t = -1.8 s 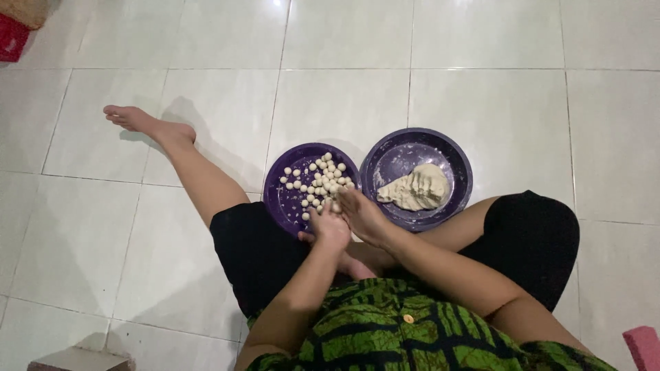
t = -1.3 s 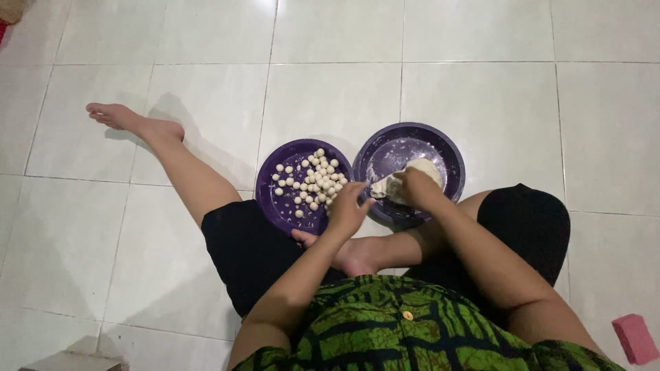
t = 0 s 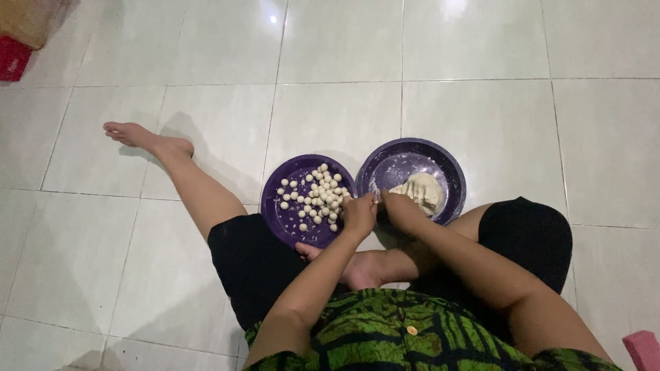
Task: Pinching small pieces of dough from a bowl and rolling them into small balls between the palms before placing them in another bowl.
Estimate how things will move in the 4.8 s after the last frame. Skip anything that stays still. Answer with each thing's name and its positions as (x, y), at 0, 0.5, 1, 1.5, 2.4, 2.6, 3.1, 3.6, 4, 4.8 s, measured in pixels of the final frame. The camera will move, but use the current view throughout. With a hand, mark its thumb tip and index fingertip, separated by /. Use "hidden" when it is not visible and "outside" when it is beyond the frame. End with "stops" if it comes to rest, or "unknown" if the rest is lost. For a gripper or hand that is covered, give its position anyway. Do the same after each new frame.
small dough piece: (376, 198) (371, 194) (363, 180) (366, 183) (350, 216) hidden hidden hidden hidden hidden
left hand: (374, 205)/(373, 204) (373, 202)/(371, 195) (364, 188)/(357, 176) (367, 191)/(366, 185) (335, 185)/(349, 173) (354, 196)/(360, 181) (339, 196)/(350, 183) (304, 256)/(363, 208) (356, 203)/(377, 199) (359, 204)/(355, 186)
right hand: (388, 207)/(386, 202) (383, 198)/(380, 194) (370, 184)/(365, 176) (369, 190)/(375, 178) (356, 199)/(344, 184) (360, 195)/(356, 164) (359, 211)/(350, 174) (358, 224)/(344, 176) (360, 219)/(344, 177) (378, 186)/(368, 159)

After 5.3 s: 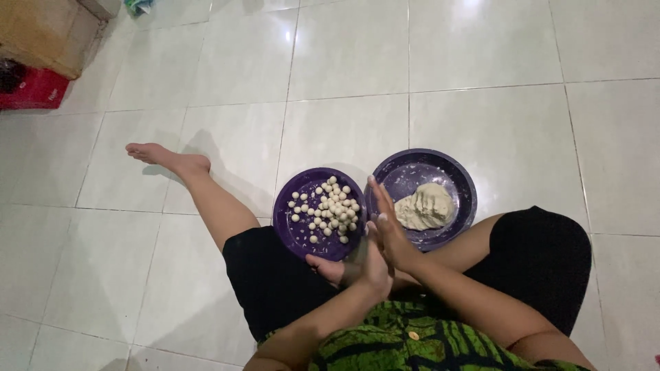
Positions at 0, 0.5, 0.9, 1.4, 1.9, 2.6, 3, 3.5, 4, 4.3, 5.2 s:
left hand: (369, 219)/(387, 216) (366, 220)/(382, 209) (377, 217)/(373, 204) (367, 220)/(365, 202) (359, 207)/(373, 199) (353, 216)/(349, 199) (344, 214)/(348, 193) (347, 217)/(347, 198) (354, 223)/(357, 202) (348, 217)/(360, 200) (346, 223)/(343, 197)
right hand: (377, 216)/(368, 179) (361, 209)/(362, 178) (376, 203)/(368, 175) (379, 201)/(371, 174) (378, 210)/(367, 177) (374, 214)/(366, 184) (376, 214)/(367, 186) (376, 217)/(368, 188) (372, 216)/(364, 186) (358, 228)/(355, 196) (380, 212)/(372, 185)

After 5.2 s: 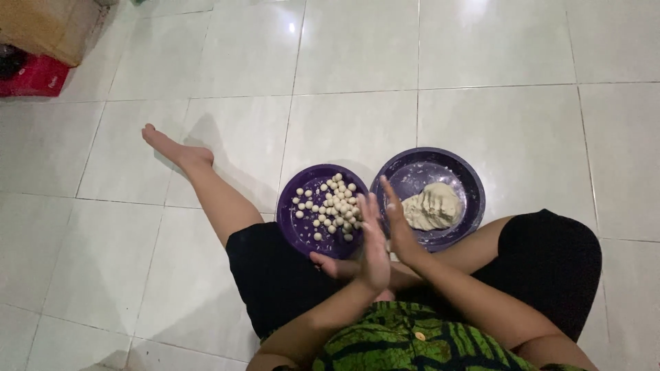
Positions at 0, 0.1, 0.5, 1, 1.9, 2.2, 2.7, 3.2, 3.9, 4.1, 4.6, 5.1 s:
small dough piece: (388, 245) hidden hidden hidden hidden hidden hidden (372, 244) hidden hidden hidden hidden
left hand: (354, 218)/(350, 192) (357, 218)/(354, 195) (368, 222)/(370, 201) (365, 211)/(357, 193) (364, 220)/(376, 211) (373, 216)/(372, 197) (371, 206)/(371, 190) (363, 218)/(362, 213) (403, 222)/(398, 200) (392, 212)/(394, 210) stops
right hand: (388, 207)/(380, 180) (393, 205)/(384, 178) (388, 207)/(379, 178) (383, 219)/(372, 186) (373, 227)/(364, 189) (394, 202)/(382, 175) (388, 203)/(374, 187) (385, 200)/(367, 198) (418, 210)/(414, 198) (413, 214)/(408, 210) (408, 208)/(406, 209) (405, 211)/(407, 210)

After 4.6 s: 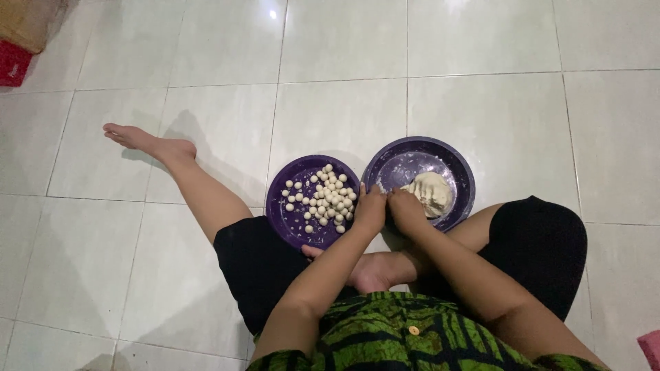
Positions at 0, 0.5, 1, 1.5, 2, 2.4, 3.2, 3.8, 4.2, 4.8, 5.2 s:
small dough piece: hidden (385, 201) (370, 186) (367, 189) (368, 194) (363, 209) hidden hidden hidden hidden hidden
left hand: (378, 203)/(381, 203) (380, 206)/(383, 200) (371, 191)/(369, 185) (363, 192)/(358, 182) (363, 193)/(358, 173) (359, 176)/(355, 173) (363, 192)/(379, 190) (351, 186)/(365, 174) (364, 193)/(367, 184) (329, 208)/(335, 182) (336, 199)/(347, 175)
right hand: (396, 201)/(394, 202) (393, 204)/(395, 203) (379, 200)/(371, 182) (371, 193)/(369, 183) (370, 202)/(370, 189) (359, 228)/(365, 198) (380, 190)/(372, 158) (375, 199)/(366, 171) (375, 191)/(367, 168) (374, 195)/(368, 176) (374, 196)/(368, 169)

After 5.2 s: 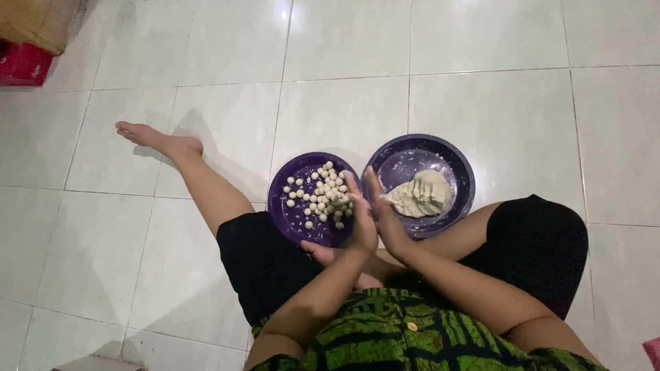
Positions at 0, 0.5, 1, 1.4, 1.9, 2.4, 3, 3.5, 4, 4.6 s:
left hand: (339, 194)/(350, 171) (349, 188)/(347, 166) (338, 189)/(347, 168) (340, 185)/(342, 168) (362, 194)/(378, 188) (340, 179)/(353, 169) (371, 194)/(376, 181) (368, 198)/(360, 178) (370, 201)/(365, 186) (356, 190)/(357, 173)
right hand: (377, 191)/(371, 164) (395, 180)/(383, 157) (368, 197)/(364, 174) (371, 206)/(368, 170) (371, 202)/(367, 169) (368, 223)/(361, 178) (387, 186)/(381, 157) (393, 182)/(384, 155) (391, 191)/(377, 158) (388, 185)/(383, 158)

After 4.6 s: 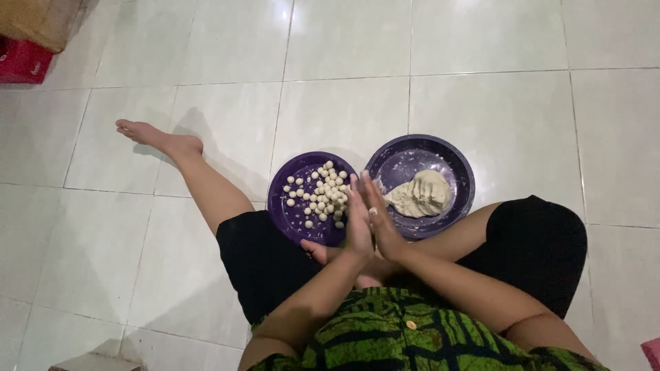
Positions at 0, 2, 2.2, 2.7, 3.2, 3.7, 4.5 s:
small dough piece: hidden hidden hidden (380, 223) (356, 215) (339, 209) hidden
left hand: (357, 190)/(358, 173) (362, 207)/(369, 188) (345, 196)/(349, 174) (359, 198)/(364, 177) (356, 198)/(364, 196) (315, 205)/(331, 202) (381, 202)/(385, 202)
right hand: (389, 186)/(383, 158) (388, 193)/(377, 163) (375, 198)/(366, 166) (377, 188)/(376, 163) (369, 202)/(372, 183) (347, 196)/(350, 188) (398, 202)/(398, 200)

